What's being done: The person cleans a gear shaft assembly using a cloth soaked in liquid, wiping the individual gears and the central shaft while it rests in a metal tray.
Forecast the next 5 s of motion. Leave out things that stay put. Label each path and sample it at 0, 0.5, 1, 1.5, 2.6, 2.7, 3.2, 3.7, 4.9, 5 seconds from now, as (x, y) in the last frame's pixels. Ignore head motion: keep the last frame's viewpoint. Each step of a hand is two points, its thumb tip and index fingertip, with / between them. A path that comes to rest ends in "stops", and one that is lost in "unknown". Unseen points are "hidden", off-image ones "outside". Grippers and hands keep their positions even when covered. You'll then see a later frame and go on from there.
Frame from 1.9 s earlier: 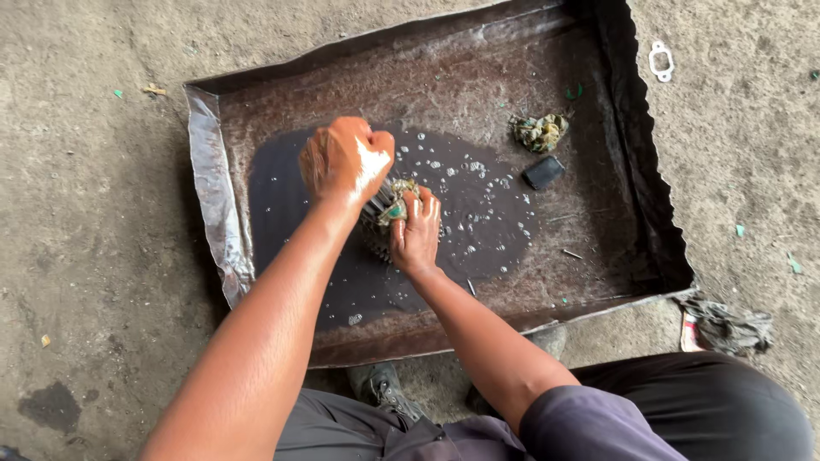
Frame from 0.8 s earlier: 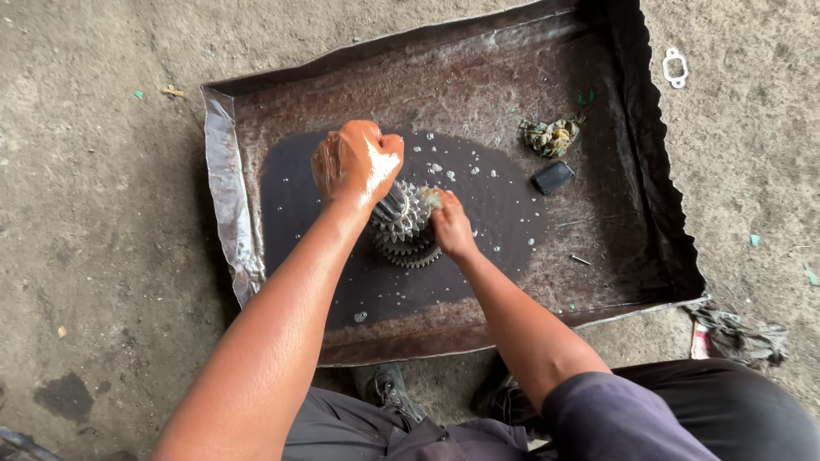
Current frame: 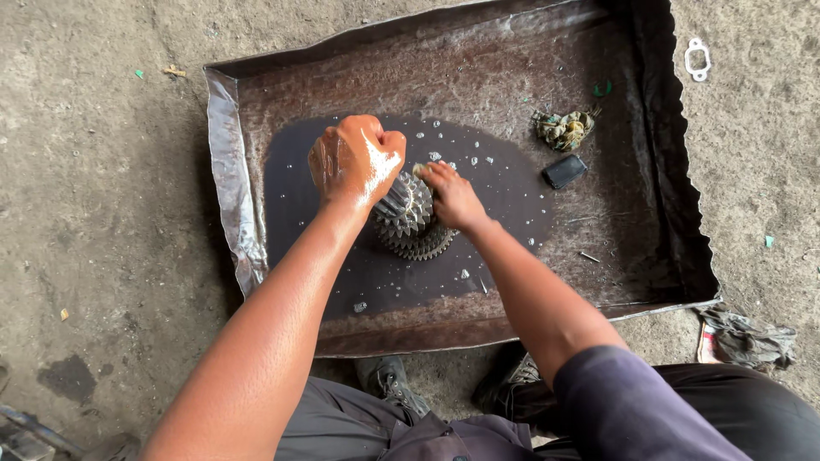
wet olive-green rag: (424, 173) (472, 192) (476, 229) (472, 216) (427, 233) (431, 221) (423, 176) (433, 220) (424, 224) (425, 224)
left hand: (385, 136)/(374, 161) (379, 136)/(366, 161) (375, 131)/(363, 157) (365, 128)/(356, 151) (380, 125)/(372, 150) (380, 126)/(370, 152) (381, 131)/(372, 156) (405, 131)/(395, 146) (384, 160)/(373, 161) (383, 164)/(369, 165)
right hand: (438, 199)/(424, 170) (475, 206)/(473, 188) (488, 221)/(482, 201) (481, 205)/(475, 198) (430, 249)/(429, 224) (442, 232)/(436, 206) (432, 179)/(435, 153) (425, 242)/(447, 205) (427, 233)/(424, 212) (428, 232)/(423, 213)

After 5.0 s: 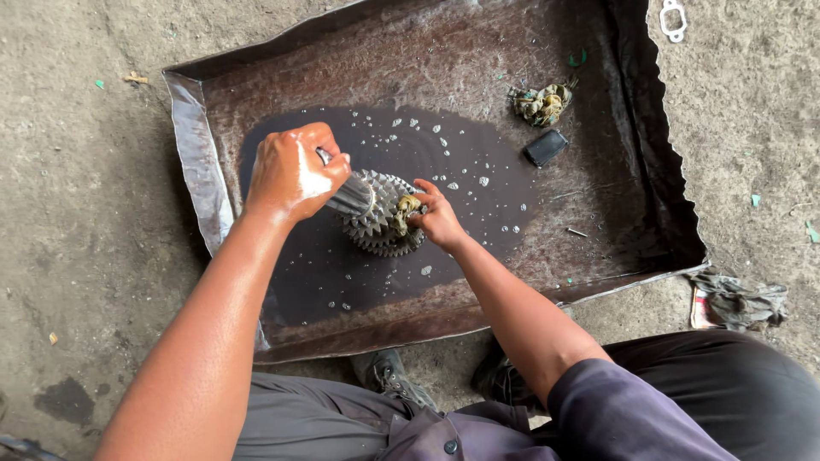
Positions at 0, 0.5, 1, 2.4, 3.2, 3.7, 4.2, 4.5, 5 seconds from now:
steel gear shaft assembly: (369, 202) (354, 214) (353, 213) (351, 218) (351, 221) (341, 231) (336, 241) (329, 241) (319, 228)
wet olive-green rag: (406, 213) (429, 162) (453, 218) (400, 204) (380, 191) (390, 246) (391, 269) (460, 210) (475, 216)
left hand: (341, 158)/(328, 159) (316, 180)/(313, 177) (310, 171)/(303, 171) (273, 122)/(325, 167) (291, 139)/(318, 182) (284, 158)/(305, 180) (265, 199)/(306, 218) (271, 195)/(312, 213) (269, 173)/(319, 193)
right hand: (410, 221)/(404, 202) (438, 166)/(444, 155) (463, 226)/(454, 214) (403, 246)/(395, 230) (386, 205)/(369, 193) (395, 248)/(390, 233) (405, 261)/(402, 251) (468, 207)/(471, 196) (487, 229)/(477, 206)

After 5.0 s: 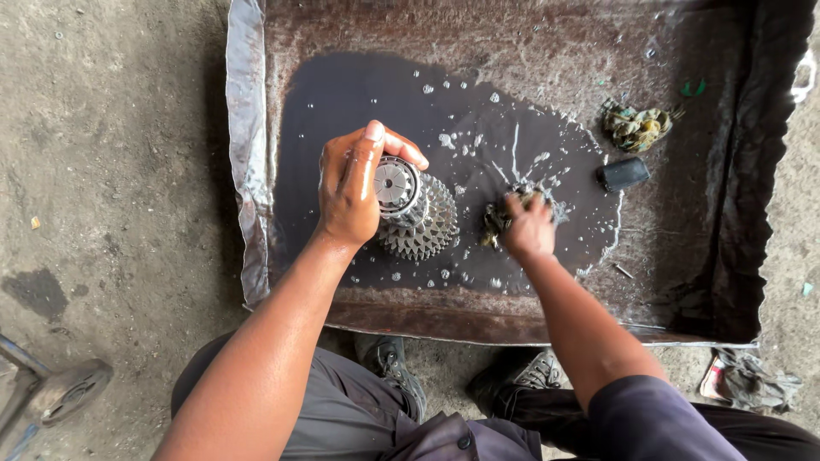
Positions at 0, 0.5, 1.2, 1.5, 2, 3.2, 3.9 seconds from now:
steel gear shaft assembly: (409, 205) (407, 222) (443, 226) (434, 220) (432, 219) (445, 222) (434, 224)
wet olive-green rag: (510, 213) (473, 185) (498, 87) (502, 116) (509, 106) (496, 115) (520, 95)
left hand: (373, 125)/(413, 162) (388, 99)/(428, 141) (425, 81)/(451, 100) (412, 86)/(448, 104) (405, 95)/(439, 108) (419, 94)/(458, 105) (408, 94)/(449, 112)
right hand: (520, 229)/(515, 203) (514, 195)/(512, 192) (499, 77)/(506, 61) (517, 103)/(507, 86) (517, 74)/(519, 63) (481, 115)/(501, 98) (507, 88)/(507, 72)

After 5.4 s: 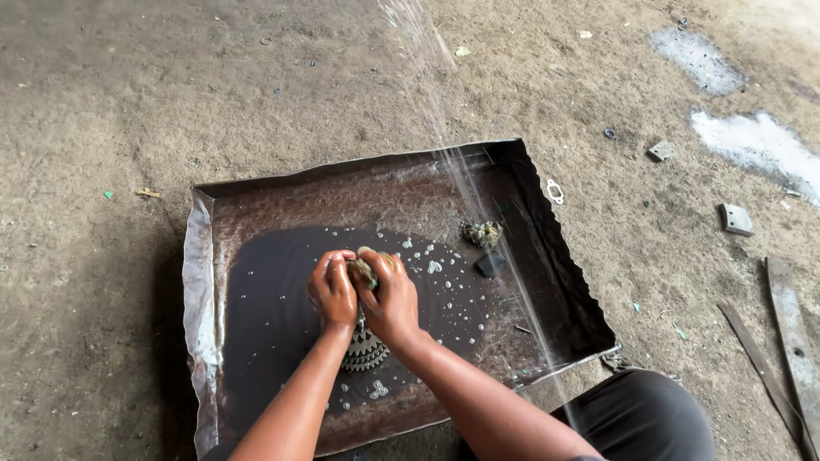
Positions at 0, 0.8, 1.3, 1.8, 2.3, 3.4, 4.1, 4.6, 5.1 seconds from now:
steel gear shaft assembly: (361, 336) (356, 330) (360, 324) (362, 332) (338, 355) (348, 322) (336, 300) (356, 304) (338, 323)
wet olive-green rag: (364, 270) (357, 277) (362, 260) (330, 243) (326, 299) (335, 241) (315, 230) (336, 255) (324, 259)
left hand: (336, 255)/(350, 257) (325, 255)/(342, 260) (315, 254)/(339, 265) (313, 272)/(334, 266) (312, 280)/(331, 284) (323, 227)/(328, 234) (322, 236)/(308, 234) (368, 261)/(348, 233) (358, 277)/(330, 254)
right hand: (358, 275)/(364, 254) (352, 279)/(359, 261) (355, 259)/(361, 248) (318, 252)/(337, 248) (319, 311)/(333, 285) (333, 263)/(332, 234) (325, 247)/(318, 225) (334, 243)/(342, 238) (319, 244)/(317, 237)

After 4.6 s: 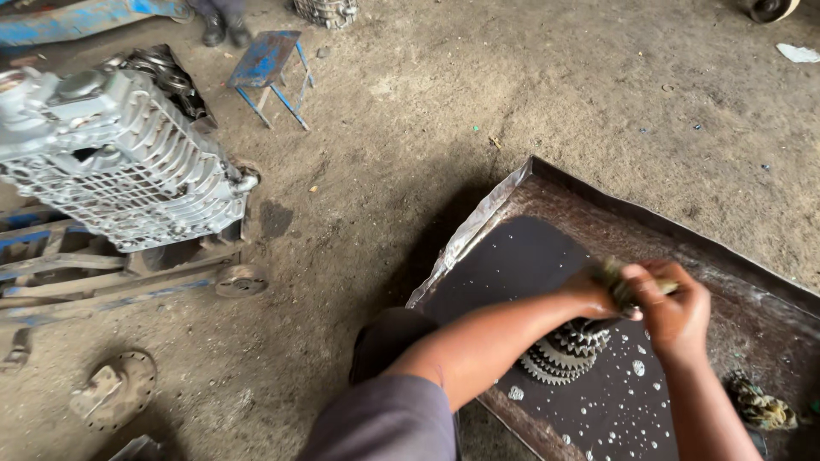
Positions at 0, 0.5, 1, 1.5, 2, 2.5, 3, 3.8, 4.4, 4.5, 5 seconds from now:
steel gear shaft assembly: (579, 337) (559, 335) (555, 331) (550, 319) (553, 332) (557, 336) (557, 332) (585, 287) (582, 287) (582, 288) (581, 297)
wet olive-green rag: (623, 284) (606, 279) (597, 278) (620, 258) (602, 262) (611, 253) (633, 304) (559, 382) (551, 385) (554, 374) (579, 354)
left hand: (626, 315)/(625, 279) (613, 318)/(601, 281) (606, 316)/(597, 283) (598, 313)/(592, 259) (597, 306)/(600, 271) (604, 317)/(601, 280) (582, 306)/(615, 281) (570, 302)/(603, 272) (568, 299)/(602, 269) (567, 298)/(601, 270) (575, 304)/(602, 270)
right hand: (633, 275)/(640, 277) (614, 265)/(616, 259) (581, 263)/(601, 271) (604, 238)/(615, 253) (608, 237)/(617, 250) (634, 221)/(626, 243) (647, 286)/(634, 285) (560, 379)/(558, 376) (552, 373)/(566, 359) (559, 369)/(577, 348) (582, 356)/(578, 345)

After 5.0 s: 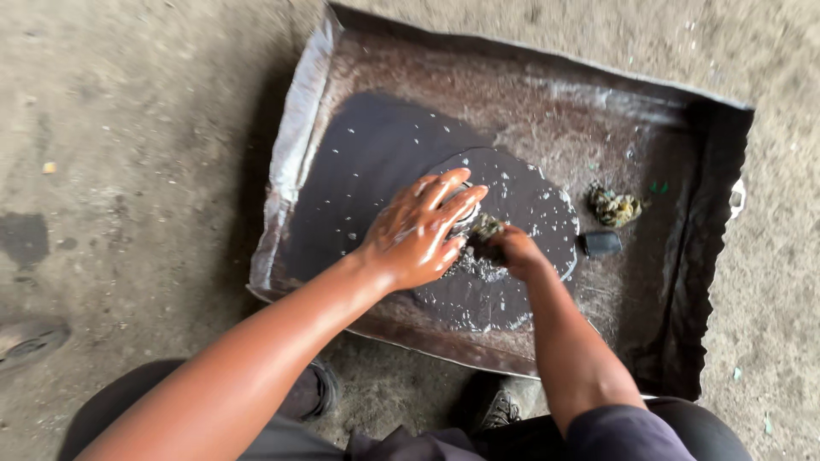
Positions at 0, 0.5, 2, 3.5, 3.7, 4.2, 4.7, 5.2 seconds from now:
steel gear shaft assembly: (459, 230) (464, 277) (472, 264) (467, 254) (471, 249) (457, 258) stops
wet olive-green rag: (486, 236) (557, 211) (549, 143) (516, 149) (527, 213) (518, 231) (516, 224) (527, 230)
left hand: (455, 238)/(478, 186) (514, 224)/(507, 174) (532, 236)/(522, 163) (521, 235)/(492, 161) (509, 230)/(494, 157) (481, 235)/(475, 163) (490, 242)/(463, 176) (507, 227)/(496, 172)
right hand: (489, 239)/(483, 225) (597, 162)/(570, 166) (600, 90)/(569, 73) (513, 139)/(514, 135) (542, 179)/(534, 171) (479, 257)/(526, 192) (484, 249)/(500, 183) (490, 262)/(528, 208)

